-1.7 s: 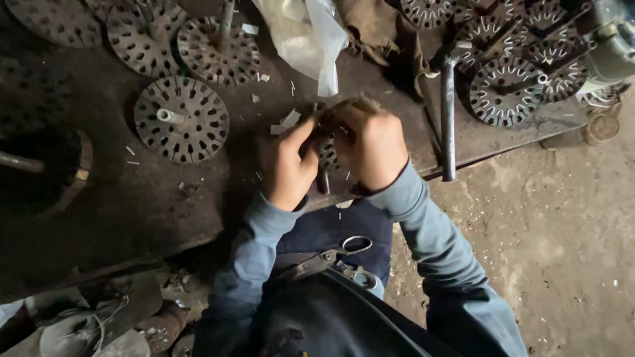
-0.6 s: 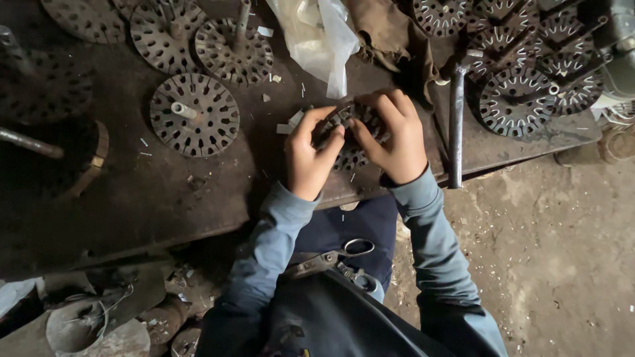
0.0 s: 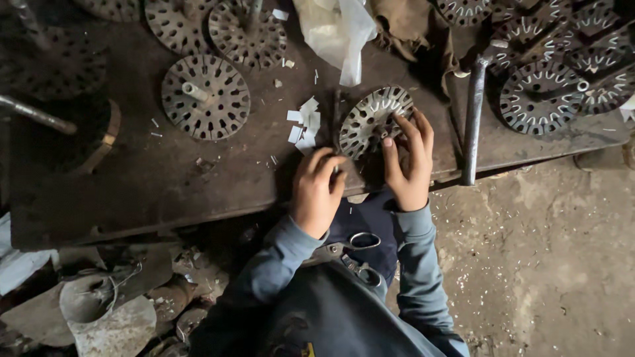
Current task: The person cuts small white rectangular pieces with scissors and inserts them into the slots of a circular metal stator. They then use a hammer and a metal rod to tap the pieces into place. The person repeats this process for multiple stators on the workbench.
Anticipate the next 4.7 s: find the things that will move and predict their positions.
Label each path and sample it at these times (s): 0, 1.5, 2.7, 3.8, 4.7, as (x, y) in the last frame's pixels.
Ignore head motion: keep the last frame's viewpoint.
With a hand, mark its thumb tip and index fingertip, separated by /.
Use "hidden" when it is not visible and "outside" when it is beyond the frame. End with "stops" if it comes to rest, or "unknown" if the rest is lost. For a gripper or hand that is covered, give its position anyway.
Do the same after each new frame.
large metal scissors: (335, 249) (333, 251) (322, 229) (338, 249) (338, 249)
small white paper piece: hidden (233, 195) (294, 202) (359, 224) (353, 183)
left hand: (343, 174)/(340, 158) (234, 202)/(231, 191) (297, 206)/(294, 198) (354, 226)/(354, 218) (353, 192)/(348, 194)
right hand: (388, 139)/(398, 114) (363, 278)/(365, 267) (307, 242)/(324, 238) (361, 236)/(359, 224) (360, 190)/(360, 186)

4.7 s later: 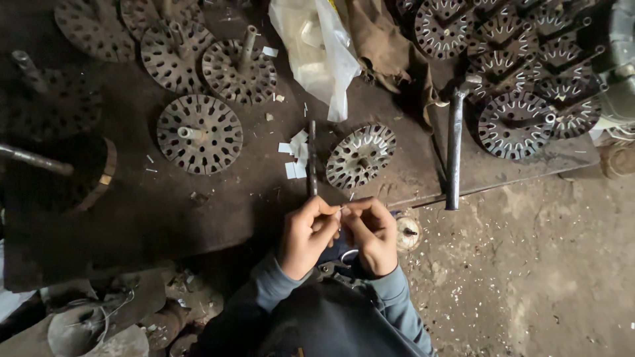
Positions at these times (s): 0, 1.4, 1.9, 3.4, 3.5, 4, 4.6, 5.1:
large metal scissors: (327, 270) (327, 270) (327, 270) (331, 281) (329, 281) (323, 267) (315, 248) (316, 252)
small white paper piece: (291, 171) (291, 171) hidden (274, 186) (276, 194) (259, 215) (288, 219) (297, 222)
left hand: (340, 217)/(336, 219) (360, 156)/(342, 134) (325, 183)/(313, 164) (284, 220)/(272, 195) (282, 229)/(277, 199) (256, 219)/(260, 199) (288, 226)/(287, 214) (294, 229)/(291, 221)
right hand: (347, 214)/(347, 211) (363, 150)/(373, 124) (365, 145)/(376, 124) (345, 301)/(348, 278) (342, 295)/(346, 271) (349, 305)/(354, 286) (304, 286)/(312, 260) (307, 265)/(315, 260)

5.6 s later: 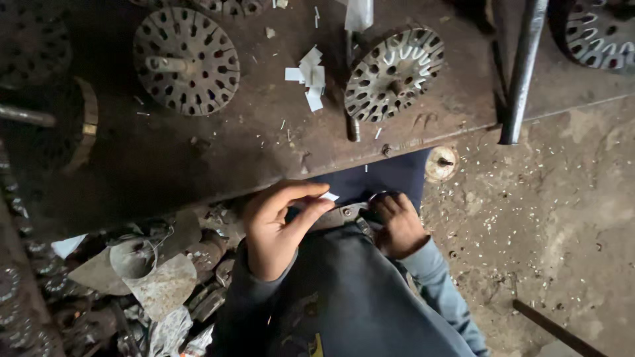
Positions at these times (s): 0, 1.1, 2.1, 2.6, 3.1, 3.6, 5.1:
slotted metal stator with shaft: (394, 75) (394, 75) (396, 83) (407, 81) (385, 87) stops
large metal scissors: (346, 212) (345, 224) (345, 224) (345, 224) (338, 216) (357, 221) (344, 200)
small white paper piece: (328, 196) (354, 190) hidden hidden hidden hidden hidden
small white paper piece: (294, 74) (294, 74) (294, 74) (294, 74) (294, 74) (291, 88) (327, 156)
left hand: (323, 202)/(320, 191) (350, 190)/(337, 189) (382, 102)/(362, 62) (373, 90)/(363, 54) (291, 132)/(281, 101) (284, 121)/(292, 94) (312, 166)/(310, 161)
right hand: (373, 232)/(366, 213) (362, 195)/(360, 189) (402, 85)/(415, 33) (423, 98)/(459, 61) (370, 237)/(370, 213) (397, 224)/(388, 217) (329, 212)/(338, 208)

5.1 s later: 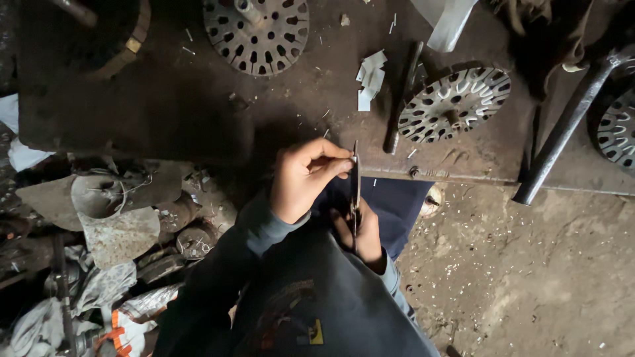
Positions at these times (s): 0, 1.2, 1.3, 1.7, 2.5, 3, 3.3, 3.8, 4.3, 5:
slotted metal stator with shaft: (454, 104) (454, 104) (454, 104) (454, 104) (454, 104) (438, 122) (436, 121) (457, 130) (450, 127) (458, 117)
large metal scissors: (355, 206) (350, 235) stops
small white paper piece: (352, 159) (374, 242) (380, 231) (382, 222) hidden hidden hidden hidden hidden hidden
left hand: (347, 163)/(347, 157) (377, 206)/(384, 197) (378, 207)/(383, 199) (392, 209)/(387, 208) (402, 139)/(401, 103) (401, 118)/(411, 89) (410, 124)/(418, 90) (438, 121)/(435, 105) (438, 115)/(434, 104) (427, 106)/(419, 98)
right hand: (335, 213)/(345, 212) (396, 218)/(398, 210) (393, 215)/(398, 206) (403, 210)/(404, 202) (441, 141)/(449, 127) (441, 124)/(461, 96) (426, 122)/(464, 93) (462, 124)/(495, 94) (464, 124)/(495, 96) (386, 261)/(398, 241)

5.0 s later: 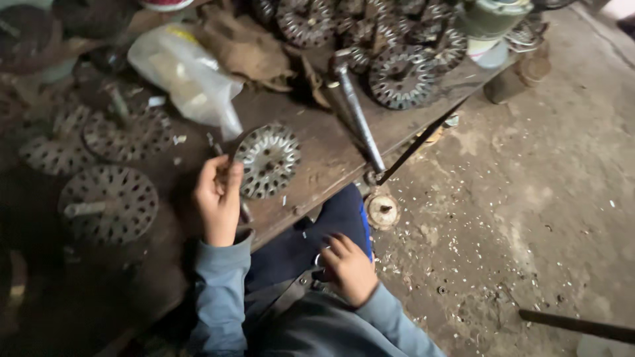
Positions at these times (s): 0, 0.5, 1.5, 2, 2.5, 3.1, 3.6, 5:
slotted metal stator with shaft: (266, 161) (266, 161) (266, 161) (266, 161) (266, 161) (266, 161) (266, 161) (260, 147)
large metal scissors: (304, 281) (305, 273) (314, 268) (295, 256) (297, 257) (300, 280) (310, 266) (310, 266)
small white paper piece: hidden hidden (211, 246) (241, 238) (241, 235) (282, 232) (316, 231) hidden
left hand: (236, 164)/(232, 162) (218, 192)/(203, 173) (215, 251)/(208, 241) (242, 243)/(238, 237) (238, 241)/(234, 237) (263, 261)/(262, 254) (310, 239)/(309, 229) (243, 177)/(229, 157)
right hand: (330, 270)/(322, 250) (334, 273)/(321, 252) (323, 300)/(318, 286) (277, 285)/(288, 266) (286, 275)/(284, 264) (333, 284)/(313, 264) (331, 237)/(324, 226) (253, 172)/(245, 157)

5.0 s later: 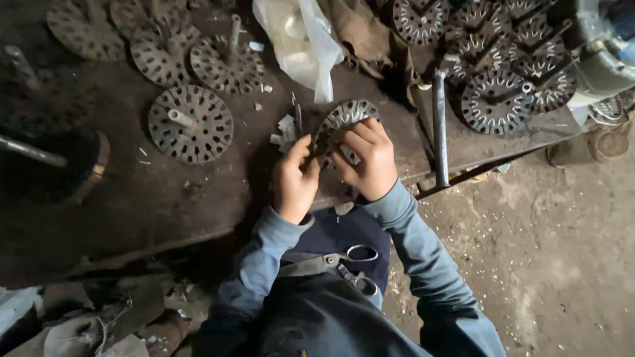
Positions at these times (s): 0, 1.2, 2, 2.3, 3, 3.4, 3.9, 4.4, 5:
large metal scissors: (330, 260) (330, 260) (330, 260) (330, 260) (330, 260) (330, 260) (330, 260) (331, 264) (316, 280)
short metal rod: (301, 134) (301, 134) (295, 142) (300, 144) (327, 167) (323, 167) stops
small white paper piece: hidden hidden (269, 142) (269, 142) (269, 142) (269, 142) (271, 150) (267, 154) (261, 160)
left hand: (317, 155)/(312, 132) (328, 135)/(317, 125) (311, 175)/(301, 153) (317, 175)/(303, 150) (318, 179)/(303, 147) (317, 178)/(299, 147) (276, 162)/(265, 144) (289, 159)/(284, 142) (258, 162)/(253, 158)
right hand: (338, 154)/(338, 137) (336, 134)/(344, 105) (351, 119)/(367, 92) (341, 132)/(359, 96) (347, 145)/(370, 102) (348, 134)/(376, 99) (360, 275)/(364, 252) (360, 283)/(347, 261) (325, 302)/(336, 296)

